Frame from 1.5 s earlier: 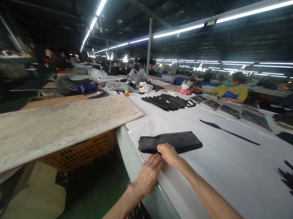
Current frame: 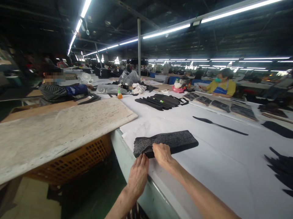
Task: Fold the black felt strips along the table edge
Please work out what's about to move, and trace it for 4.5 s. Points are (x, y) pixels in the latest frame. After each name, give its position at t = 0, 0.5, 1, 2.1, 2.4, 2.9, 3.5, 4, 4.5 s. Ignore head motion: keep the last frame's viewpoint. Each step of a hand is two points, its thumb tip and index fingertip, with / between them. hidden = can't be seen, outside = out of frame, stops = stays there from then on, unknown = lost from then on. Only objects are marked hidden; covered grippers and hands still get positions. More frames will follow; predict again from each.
black felt strip: (168, 148) (209, 141) (262, 162) (186, 169) (186, 168) (186, 170) stops
left hand: (140, 167)/(148, 159) (140, 163)/(149, 155) (140, 161)/(149, 152) (152, 174)/(157, 162) (153, 173)/(159, 162) (151, 170)/(155, 173) (151, 176)/(154, 176) (151, 175)/(154, 176) (141, 175)/(151, 172)
right hand: (155, 149)/(154, 151) (220, 134)/(227, 137) (283, 144)/(285, 157) (173, 182)/(173, 183) (165, 168)/(160, 169) (163, 167)/(161, 173) (166, 175)/(163, 177) (165, 173)/(163, 176) (163, 174)/(159, 173)

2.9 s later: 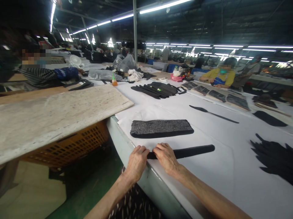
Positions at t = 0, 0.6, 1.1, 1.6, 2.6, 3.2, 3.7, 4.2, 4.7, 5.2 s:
black felt strip: (178, 153) (178, 153) (178, 154) (176, 153) (172, 152) (171, 153) (166, 154) (161, 158) (158, 161) (147, 167)
left hand: (145, 154)/(149, 156) (145, 159)/(147, 159) (144, 158)/(148, 158) (135, 158)/(145, 155) (140, 151)/(137, 161) (139, 154)/(137, 162) (135, 156)/(132, 164) (128, 161)/(124, 171) (122, 166)/(118, 176) (116, 174)/(110, 184)
right hand: (157, 151)/(155, 156) (159, 157)/(156, 159) (158, 156)/(156, 159) (156, 157)/(153, 156) (149, 154)/(147, 155) (153, 155)/(151, 158) (158, 154)/(155, 157) (162, 155)/(158, 158) (170, 157)/(165, 159) (158, 161)/(156, 165)

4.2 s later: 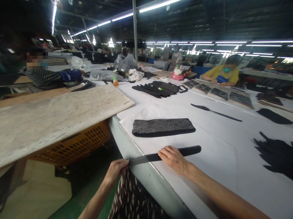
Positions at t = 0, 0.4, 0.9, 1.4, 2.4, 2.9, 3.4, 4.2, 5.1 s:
black felt strip: (163, 156) (160, 159) (149, 165) (147, 165) (148, 165) (144, 166) (138, 165) (135, 168) (134, 168)
left hand: (130, 159)/(126, 168) (125, 164)/(121, 173) (119, 172)/(114, 181) (112, 172)/(112, 174) (148, 160)/(146, 167) (143, 162)/(139, 169) (136, 162)/(133, 172) stops
right hand: (163, 153)/(160, 156) (172, 155)/(167, 157) (160, 159)/(158, 163) (157, 160)/(155, 164) (165, 159)/(163, 163) (166, 158)/(163, 161) (163, 157)/(160, 160) (157, 156)/(157, 160) (160, 156)/(160, 162)

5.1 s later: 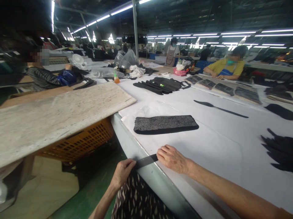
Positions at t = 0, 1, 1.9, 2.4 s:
black felt strip: (136, 165) (134, 165) (150, 170) (153, 167)
left hand: (136, 161)/(134, 169) (134, 162)/(131, 171) (149, 166)/(147, 177) (145, 164)/(142, 174)
right hand: (162, 154)/(162, 160) (176, 153)/(170, 158) (153, 168)/(156, 173) (167, 162)/(172, 169)

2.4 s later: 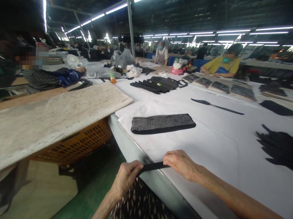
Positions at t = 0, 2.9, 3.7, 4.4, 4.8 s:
black felt strip: (151, 167) outside hidden hidden hidden
right hand: (165, 161)/(170, 168) outside (212, 141)/(207, 141) (152, 136)/(148, 137) (153, 137)/(151, 140)

